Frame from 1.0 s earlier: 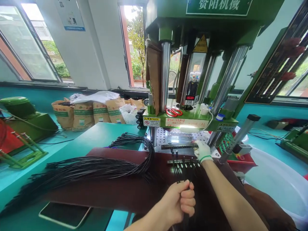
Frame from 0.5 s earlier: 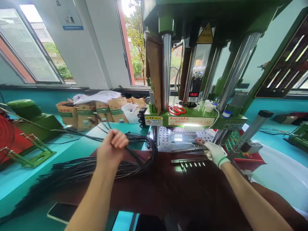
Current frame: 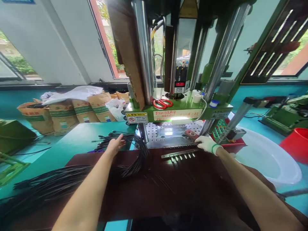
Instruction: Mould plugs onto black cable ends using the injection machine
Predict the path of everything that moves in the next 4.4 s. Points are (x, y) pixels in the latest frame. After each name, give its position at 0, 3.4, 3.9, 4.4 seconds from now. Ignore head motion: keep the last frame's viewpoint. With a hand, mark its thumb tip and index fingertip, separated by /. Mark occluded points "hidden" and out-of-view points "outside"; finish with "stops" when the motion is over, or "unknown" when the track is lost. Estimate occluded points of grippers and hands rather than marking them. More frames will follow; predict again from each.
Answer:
metal cable jig bar: (180, 153) (174, 134) stops
small bunch of black cables with metal tips: (187, 175) (182, 148) stops
left hand: (123, 134)/(121, 137) (164, 131)/(165, 129) (170, 130)/(169, 130) (173, 128)/(172, 128)

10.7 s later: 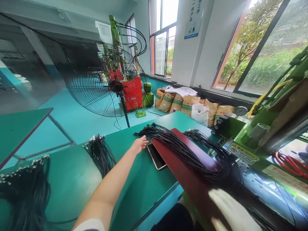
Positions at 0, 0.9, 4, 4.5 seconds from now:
large bundle of black cables with moulded plugs: (185, 153) (191, 152) (196, 161) (196, 161)
large bundle of black cables with metal tips: (106, 164) (106, 164) outside (223, 206)
left hand: (147, 135)/(149, 140) (178, 124)/(173, 125) (133, 187)/(136, 184) (153, 116)/(157, 117)

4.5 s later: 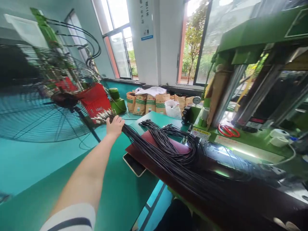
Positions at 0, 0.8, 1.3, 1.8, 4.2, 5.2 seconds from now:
large bundle of black cables with metal tips: (197, 180) (201, 185) (220, 189) (224, 193) (196, 186) (194, 187)
left hand: (121, 124)/(125, 123) (205, 213)/(216, 195) (246, 199)/(263, 199) outside (248, 216)/(251, 208) outside

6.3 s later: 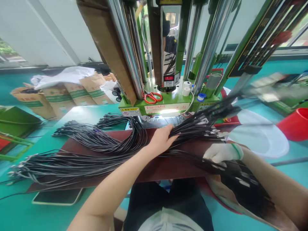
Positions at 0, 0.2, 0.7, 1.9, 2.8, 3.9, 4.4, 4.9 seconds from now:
large bundle of black cables with metal tips: (132, 157) (131, 160) (135, 160) (142, 154) (144, 152) (135, 156) (131, 158) (130, 160)
left hand: (178, 135)/(174, 134) (188, 153)/(182, 146) (189, 154)/(186, 150) (131, 172)/(130, 159) (63, 192)/(72, 184) unknown
right hand: (212, 160)/(209, 163) (214, 163)/(208, 166) (220, 167)/(210, 169) (180, 159)/(176, 156) unknown

